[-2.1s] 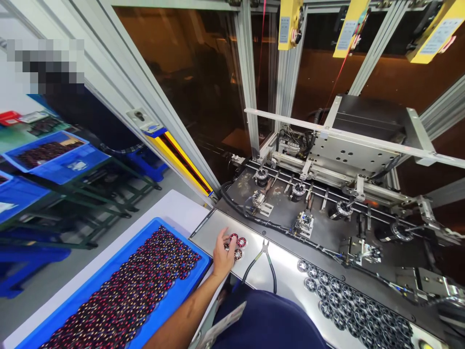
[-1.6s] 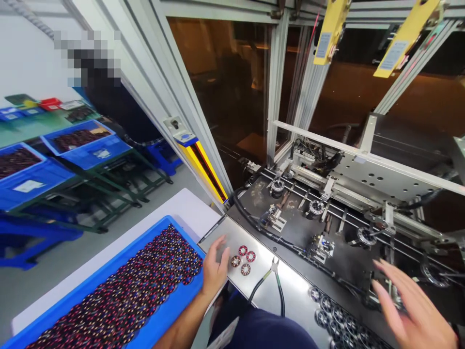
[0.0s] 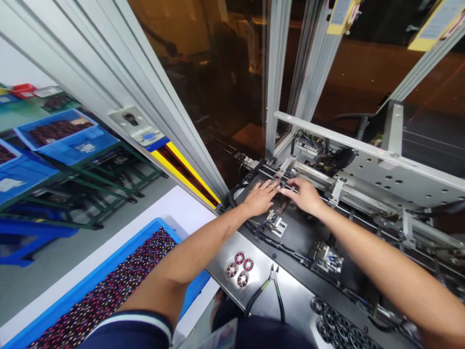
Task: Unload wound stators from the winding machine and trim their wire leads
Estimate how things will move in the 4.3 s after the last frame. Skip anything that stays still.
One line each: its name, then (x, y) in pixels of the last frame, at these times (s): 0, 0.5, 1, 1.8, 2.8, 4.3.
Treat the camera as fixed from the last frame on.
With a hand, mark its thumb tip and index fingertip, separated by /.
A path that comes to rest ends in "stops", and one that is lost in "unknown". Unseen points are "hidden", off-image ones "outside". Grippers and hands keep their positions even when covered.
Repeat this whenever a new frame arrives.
left hand: (272, 204)/(282, 190) (278, 206)/(282, 186) (324, 242)/(330, 224) (315, 238)/(329, 219) (375, 273)/(385, 254) (430, 312)/outside
right hand: (285, 190)/(289, 189) (320, 223)/(322, 222) (322, 208)/(324, 209) (376, 243)/(378, 245) (381, 234)/(382, 233) (450, 279)/(451, 279)

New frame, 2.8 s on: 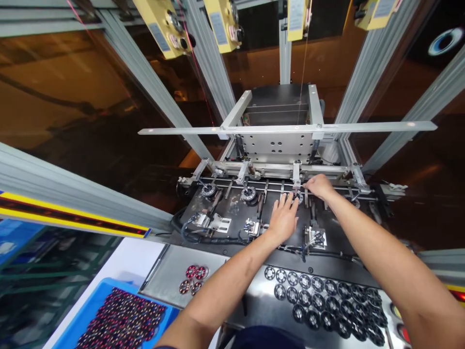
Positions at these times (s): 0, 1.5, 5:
copper-wound stator with wire leads: (185, 286) hidden outside
left hand: (296, 218)/(298, 199) (339, 225)/(357, 208) outside
right hand: (299, 186)/(303, 185) (353, 194)/(356, 194) unknown

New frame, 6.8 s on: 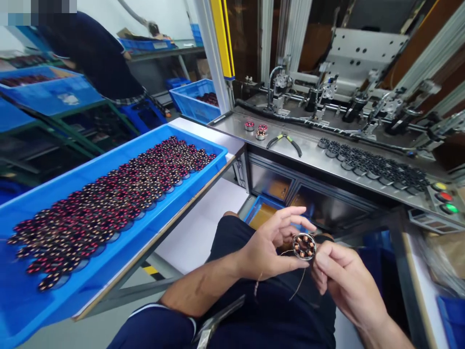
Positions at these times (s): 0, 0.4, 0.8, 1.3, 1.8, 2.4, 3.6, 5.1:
copper-wound stator with wire leads: (304, 246) (308, 243) (305, 247) (302, 245) (305, 253) (305, 253) (312, 264) (312, 260)
left hand: (310, 271)/(307, 212) (310, 268)/(311, 224) (312, 264)/(316, 233) (314, 270)/(314, 236) (315, 267)/(318, 244) (315, 266)/(321, 243) (308, 272)/(323, 249) (306, 274)/(319, 247)
right hand: (316, 254)/(320, 278) (306, 265)/(311, 287) (312, 264)/(314, 263) (318, 258)/(318, 266) (321, 252)/(320, 257) (326, 250)/(328, 259) (318, 259)/(319, 265) (326, 261)/(327, 268)

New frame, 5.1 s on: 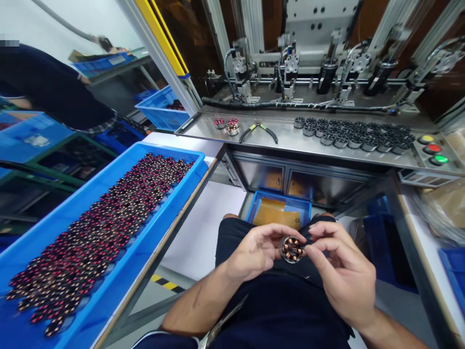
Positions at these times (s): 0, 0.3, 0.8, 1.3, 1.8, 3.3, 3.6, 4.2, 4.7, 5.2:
copper-wound stator with wire leads: (292, 250) (291, 250) (286, 239) (288, 242) (288, 246) (298, 246) (296, 238) (298, 233) (300, 233) (300, 249)
left hand: (284, 268)/(298, 235) (299, 280)/(300, 242) (299, 263)/(294, 228) (298, 262)/(294, 228) (296, 270)/(297, 235) (314, 271)/(300, 235) (310, 280)/(297, 217) (292, 234)/(305, 240) (287, 242)/(308, 224) (293, 261)/(301, 240)
right hand: (309, 248)/(310, 254) (307, 251)/(309, 259) (312, 257)/(313, 239) (308, 248)/(306, 252) (308, 256)/(305, 248) (315, 251)/(310, 253) (314, 245)/(309, 247) (314, 236)/(309, 240) (319, 240)/(314, 246) (319, 253)/(313, 255)

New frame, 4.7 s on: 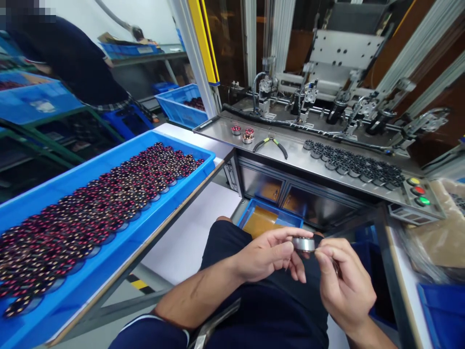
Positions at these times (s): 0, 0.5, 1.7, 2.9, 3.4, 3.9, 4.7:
copper-wound stator with wire leads: (304, 243) (303, 258) (299, 255) (301, 252) (305, 271) (298, 267) (302, 246)
left hand: (294, 249)/(312, 237) (299, 267)/(304, 251) (298, 275)/(303, 247) (305, 269)/(303, 243) (293, 263)/(312, 295) (295, 238)/(311, 285) (305, 267)/(305, 233)
right hand: (319, 253)/(315, 257) (318, 264)/(315, 265) (313, 248)/(309, 264) (319, 262)/(312, 258) unknown

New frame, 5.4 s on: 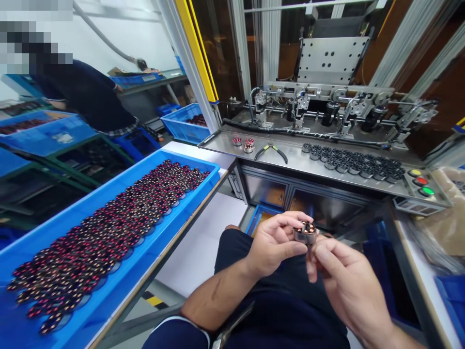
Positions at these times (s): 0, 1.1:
left hand: (309, 253)/(300, 230) (318, 262)/(315, 230)
right hand: (316, 247)/(313, 267) (324, 260)/(323, 256)

